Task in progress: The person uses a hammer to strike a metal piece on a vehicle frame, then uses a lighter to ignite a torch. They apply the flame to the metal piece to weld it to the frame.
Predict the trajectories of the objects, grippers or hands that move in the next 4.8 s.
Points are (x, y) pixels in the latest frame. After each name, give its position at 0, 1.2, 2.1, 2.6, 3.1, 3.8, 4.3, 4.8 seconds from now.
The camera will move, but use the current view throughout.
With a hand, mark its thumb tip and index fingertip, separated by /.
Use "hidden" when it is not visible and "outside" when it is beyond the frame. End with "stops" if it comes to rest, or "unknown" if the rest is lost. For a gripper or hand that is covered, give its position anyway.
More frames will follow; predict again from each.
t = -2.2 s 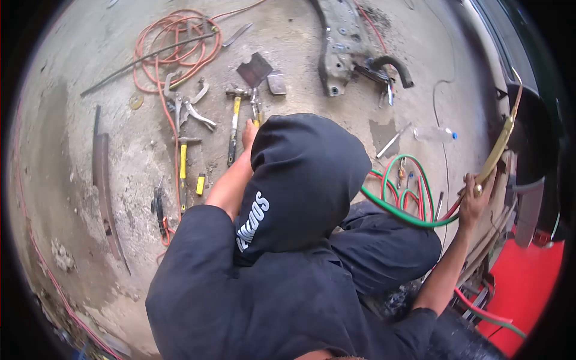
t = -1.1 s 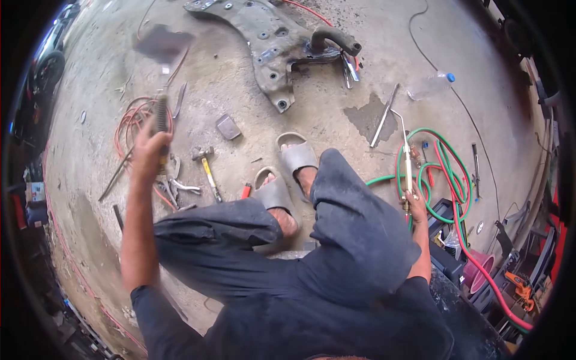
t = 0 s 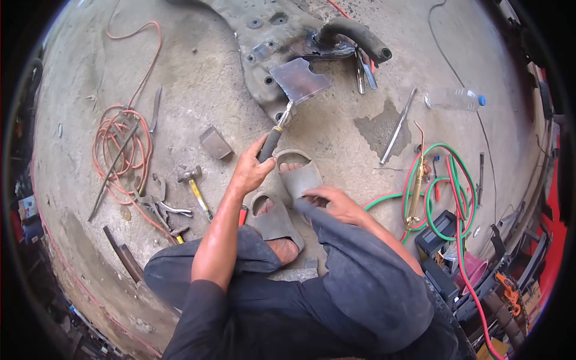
notched steel plate: (300, 80) (321, 84) (307, 50) stops
locking pliers with black and yellow grip: (274, 137) (307, 146) (283, 99) stops
left hand: (272, 160)/(269, 133) (309, 163)/(298, 140) (283, 121)/(276, 100) stops
right hand: (311, 210)/(306, 192) (307, 217)/(303, 205) stops

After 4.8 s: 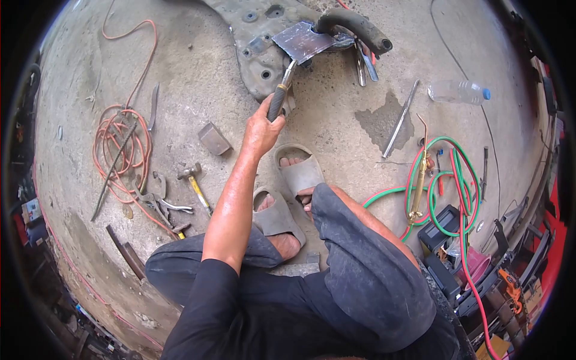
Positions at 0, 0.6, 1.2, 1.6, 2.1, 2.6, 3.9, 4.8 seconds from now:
notched steel plate: (302, 42) (303, 42) (304, 43) (303, 43) (286, 55) (304, 42) stops
locking pliers with black and yellow grip: (280, 93) (280, 93) (280, 93) (280, 93) (266, 112) (280, 92) stops
left hand: (281, 117)/(273, 96) (281, 117)/(273, 96) (279, 116)/(271, 93) (280, 118)/(273, 95) (264, 135)/(258, 109) (278, 116)/(271, 92) stops

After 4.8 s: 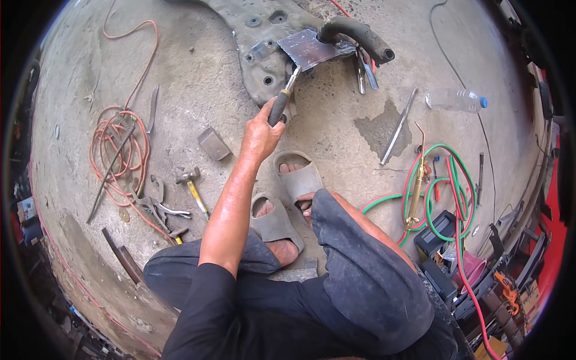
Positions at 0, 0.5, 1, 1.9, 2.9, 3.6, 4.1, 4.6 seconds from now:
notched steel plate: (308, 49) (305, 51) (301, 61) (294, 71) (302, 54) (306, 47) (303, 51) (307, 47)
locking pliers with black and yellow grip: (283, 98) (281, 99) (278, 114) (273, 126) (277, 109) (278, 94) (277, 100) (278, 93)
left hand: (280, 122)/(274, 99) (279, 124)/(273, 100) (276, 139)/(270, 112) (270, 149)/(264, 124) (274, 132)/(268, 105) (274, 119)/(270, 93) (271, 124)/(267, 98) (275, 118)/(269, 91)

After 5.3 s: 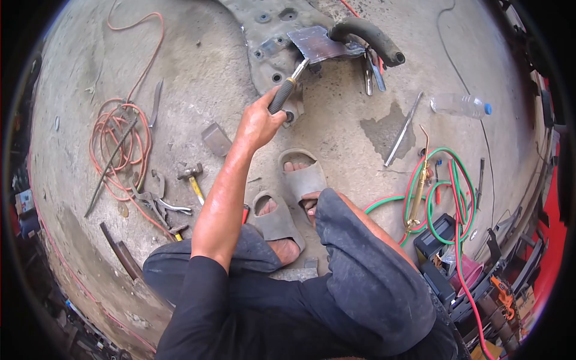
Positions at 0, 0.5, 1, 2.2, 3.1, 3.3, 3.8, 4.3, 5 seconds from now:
locking pliers with black and yellow grip: (287, 87) (313, 100) (329, 103) (332, 93) (334, 92) (337, 94) (262, 142) (180, 174) (173, 167)
left hand: (281, 114)/(278, 89) (318, 129)/(309, 108) (339, 126)/(324, 110) (354, 104)/(333, 100) (353, 98)/(345, 101) (358, 95)/(354, 106) (279, 152)/(264, 148) (192, 167)/(175, 170) (215, 167)/(206, 163)
right hand: (310, 214)/(305, 199) (308, 211)/(303, 200) (348, 164)/(343, 158) (361, 176)/(362, 168) (348, 123)/(347, 115) (345, 128)/(347, 121) (402, 190)/(413, 180) (405, 211)/(416, 205) (395, 238)/(406, 214)

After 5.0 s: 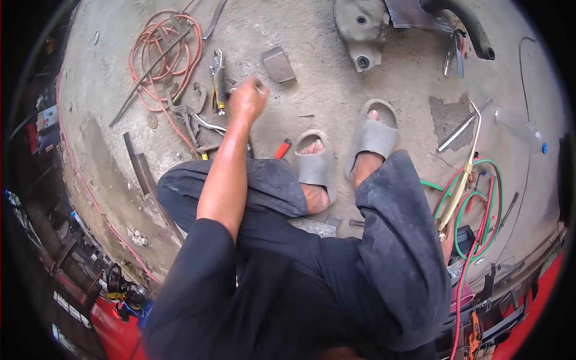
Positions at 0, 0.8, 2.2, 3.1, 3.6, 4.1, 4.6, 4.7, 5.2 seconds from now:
brass welding torch: (459, 189) (428, 111) (487, 107) (468, 92) (456, 91) (454, 87) stops
red lighter: (283, 148) (356, 1) (468, 99) (455, 86) (444, 80) (439, 75) stops
left hand: (269, 91)/(259, 85) outside (485, 118)/(478, 106) (469, 99)/(458, 100) (455, 90)/(451, 98) (454, 85)/(447, 90) stops
right hand: (429, 227)/(445, 208) (414, 188)/(426, 144) (439, 186)/(466, 143) (440, 166)/(451, 127) (430, 149)/(440, 125) (431, 153)/(442, 127) (429, 147)/(440, 121) stops

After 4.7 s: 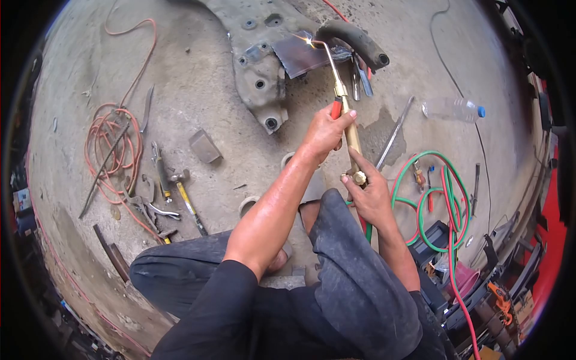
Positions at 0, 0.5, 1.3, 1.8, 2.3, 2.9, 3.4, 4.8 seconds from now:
right hand: (345, 180)/(350, 151) (343, 180)/(351, 153) (359, 180)/(358, 167) (359, 181)/(358, 168) (358, 181)/(358, 168) (358, 180)/(355, 166) (355, 184)/(361, 168) (355, 184)/(361, 170)

